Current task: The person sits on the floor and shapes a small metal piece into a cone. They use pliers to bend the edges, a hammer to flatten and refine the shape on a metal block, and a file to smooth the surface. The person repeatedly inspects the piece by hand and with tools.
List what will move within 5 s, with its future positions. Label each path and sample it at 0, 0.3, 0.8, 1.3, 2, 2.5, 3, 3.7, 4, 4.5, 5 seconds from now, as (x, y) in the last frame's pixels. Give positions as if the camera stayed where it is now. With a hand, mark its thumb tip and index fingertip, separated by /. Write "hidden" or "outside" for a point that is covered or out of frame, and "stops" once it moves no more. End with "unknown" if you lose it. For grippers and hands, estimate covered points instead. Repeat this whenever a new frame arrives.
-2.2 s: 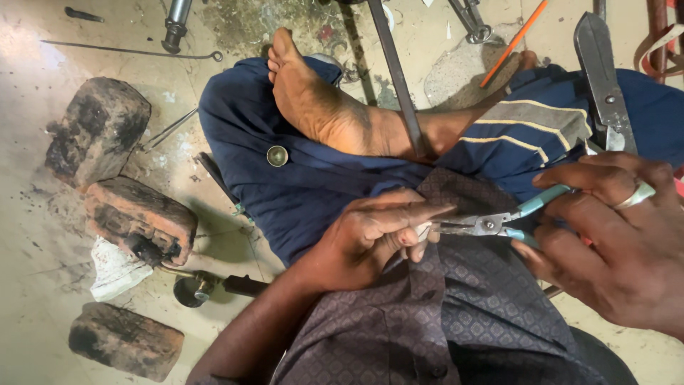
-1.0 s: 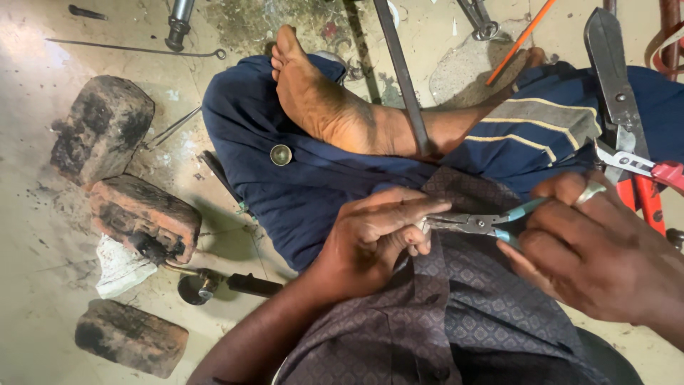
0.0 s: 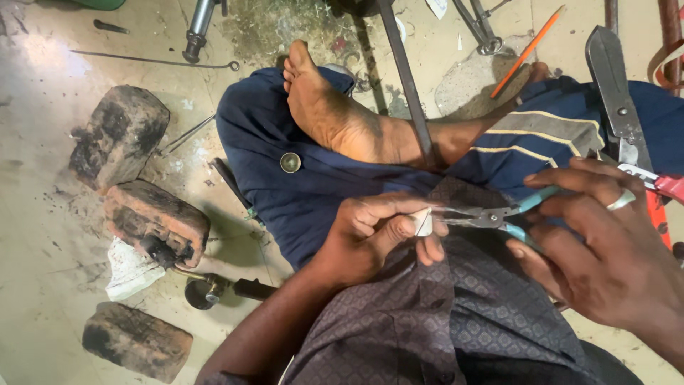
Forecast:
small silver metal cone: (422, 222) (425, 224) (424, 226) (420, 215) (418, 205) (405, 189) (385, 160) (414, 185) (415, 187) (403, 174) (413, 179)
blue-handled pliers: (497, 217) (492, 219) (492, 227) (549, 196) (518, 184) (514, 188) (490, 219) (456, 210) (454, 211) (467, 201) (463, 204)
left hand: (417, 223)/(440, 212) (421, 230)/(441, 213) (427, 235)/(439, 216) (420, 223)/(436, 202) (412, 210)/(431, 185) (388, 192)/(417, 169) (381, 171)/(397, 145) (419, 195)/(424, 167) (417, 198)/(422, 171) (407, 187)/(420, 156) (411, 189)/(428, 159)
right hand: (517, 244)/(537, 236) (513, 249)/(533, 240) (513, 258)/(533, 247) (549, 222)/(574, 217) (532, 205)/(544, 208) (518, 218)/(534, 213) (513, 236)/(501, 237) (479, 231)/(475, 232) (474, 229)/(475, 236) (490, 223)/(485, 227) (487, 224)/(477, 237)

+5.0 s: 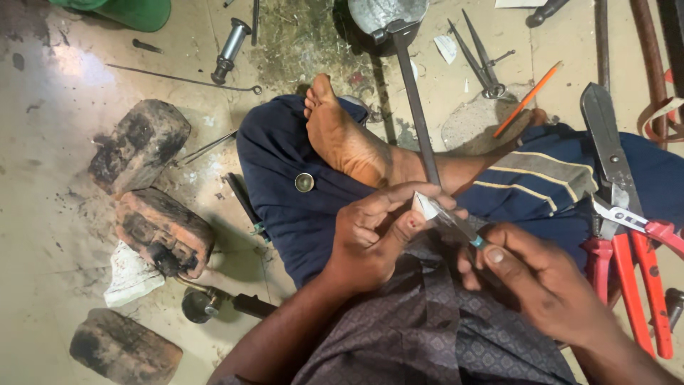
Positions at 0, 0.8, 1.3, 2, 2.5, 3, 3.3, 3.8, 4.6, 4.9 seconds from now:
small silver metal cone: (424, 206) (422, 202) (415, 195) (421, 200) (377, 37) (373, 5) (374, 9) stops
blue-handled pliers: (467, 233) (469, 234) (491, 236) hidden hidden hidden hidden hidden hidden hidden
small metal hammer: (415, 101) (415, 101) (415, 101) (415, 101) (415, 101) (452, 48) (438, 48) (440, 34) (422, 54) (430, 52)
left hand: (423, 215)/(439, 189) (418, 215)/(433, 176) (406, 209)/(426, 169) (414, 212)/(435, 179) (376, 44)/(380, 25) (388, 1)/outside (386, 0)/outside outside outside outside
right hand: (490, 254)/(480, 266) (494, 244)/(483, 268) (526, 253)/(509, 256) (520, 258)/(539, 246) (440, 118)/(458, 85) (445, 46)/(436, 45) (434, 48)/(439, 23) (434, 46)/(437, 19) (422, 56)/(433, 26) (421, 60)/(430, 28)

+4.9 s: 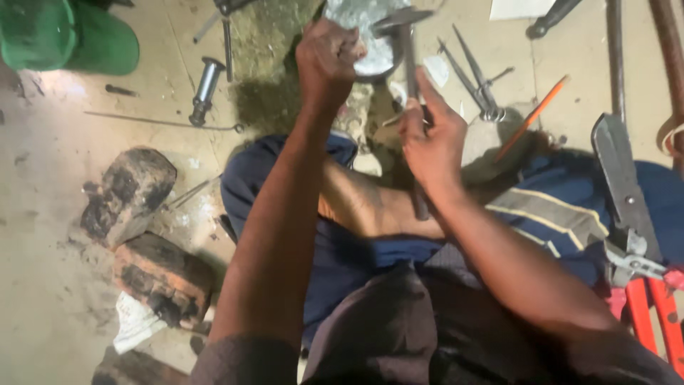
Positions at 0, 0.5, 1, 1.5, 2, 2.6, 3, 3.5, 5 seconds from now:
small silver metal cone: (354, 48) (352, 49) (353, 50) (355, 50) (354, 51) (352, 54) (350, 55) (352, 61) (416, 274)
small metal hammer: (414, 107) (423, 101) (409, 115) (422, 109) (430, 109) (407, 121) (427, 105) (455, 120) (467, 300)
left hand: (360, 36)/(356, 30) (359, 37)/(354, 31) (359, 36)/(355, 30) (359, 38)/(356, 29) (367, 47)/(359, 35) (376, 52)/(364, 38) (372, 50)/(361, 37) (377, 61)/(366, 27) (404, 288)/(426, 260)
right hand: (407, 105)/(414, 68) (415, 102)/(426, 66) (404, 107)/(410, 71) (407, 105)/(415, 70) (418, 105)/(431, 68) (408, 114)/(420, 74) (418, 104)/(432, 64) (443, 115)/(458, 75) (578, 329)/(610, 304)

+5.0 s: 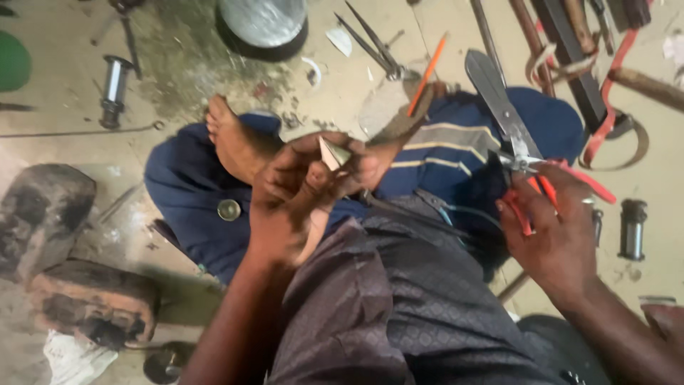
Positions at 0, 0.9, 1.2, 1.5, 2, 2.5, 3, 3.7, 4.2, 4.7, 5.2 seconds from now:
small silver metal cone: (330, 156) (333, 161) (332, 158) (338, 167) (343, 169) (342, 164) (343, 163) (349, 196) (346, 187) (345, 193) (348, 201)
blue-handled pliers: (440, 209) (458, 192) (439, 196) (395, 196) (391, 196) (381, 195) (392, 201) (405, 218) (409, 208) (407, 214) (410, 224)
left hand: (321, 170)/(337, 144) (328, 170)/(341, 148) (330, 167)/(342, 147) (335, 175)/(347, 155) (346, 174)/(357, 157) (346, 163)/(355, 148) (337, 174)/(348, 144) (342, 196)/(348, 167) (345, 192)/(342, 155) (348, 203)/(334, 166) (342, 209)/(340, 176)
right hand: (491, 212)/(507, 181) (461, 207)/(472, 198) (446, 217)/(441, 219) (419, 215)/(414, 223) (408, 206)/(414, 227) (397, 209)/(406, 227) (416, 210)/(421, 233) (416, 227)/(427, 243) (426, 229)/(426, 238) (421, 234)/(426, 242) (419, 240)/(425, 246)

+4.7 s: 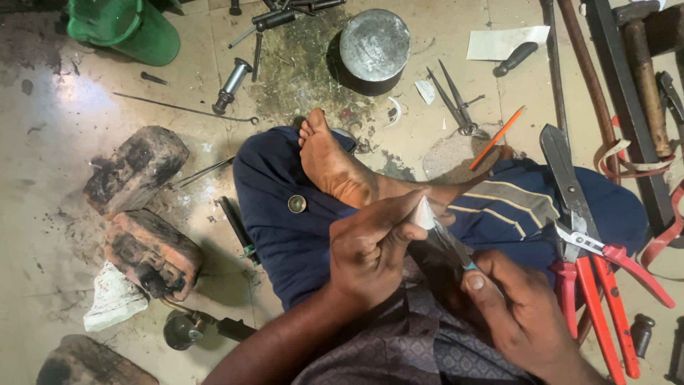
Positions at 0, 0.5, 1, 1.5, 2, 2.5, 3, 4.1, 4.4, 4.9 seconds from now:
small silver metal cone: (422, 214) (423, 221) (433, 222) (430, 224) (424, 213) (420, 205) (411, 201) (414, 202) (420, 205) (425, 216)
blue-handled pliers: (460, 255) (460, 264) (467, 265) (467, 267) (485, 279) hidden hidden (516, 249) (474, 262) (466, 260)
left hand: (422, 222)/(420, 189) (415, 227)/(423, 198) (426, 234)/(438, 203) (426, 230)/(438, 206) (415, 223)/(431, 194) (405, 216)/(418, 178) (395, 200)/(412, 184) (405, 209)/(413, 180) (417, 215)/(420, 184) (424, 227)/(429, 199)
right hand: (469, 275)/(472, 286) (465, 280)/(469, 288) (481, 286)/(479, 299) (486, 284)/(482, 306) (496, 298)/(490, 300) (504, 281)/(519, 275) (497, 261)/(506, 249) (521, 267)/(513, 276) (484, 278)/(489, 290) (476, 278)/(470, 282)

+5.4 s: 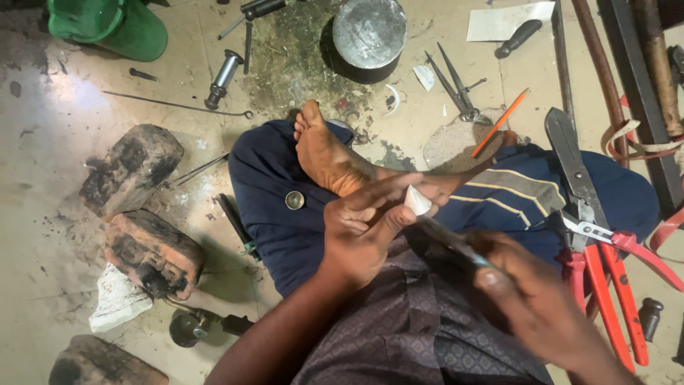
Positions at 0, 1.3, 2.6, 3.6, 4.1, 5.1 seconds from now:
small silver metal cone: (417, 201) (424, 208) (418, 206) (441, 218) (447, 227) (441, 240)
left hand: (414, 213)/(420, 179) (418, 221)/(429, 197) (399, 197)/(413, 197) (423, 213)/(432, 202) (431, 236)/(448, 216) (430, 238)/(434, 233)
right hand: (486, 273)/(489, 280) (497, 267)/(485, 286) (494, 265)/(507, 256) (457, 226)/(443, 220) (461, 226)/(453, 233) (441, 246)/(444, 235)

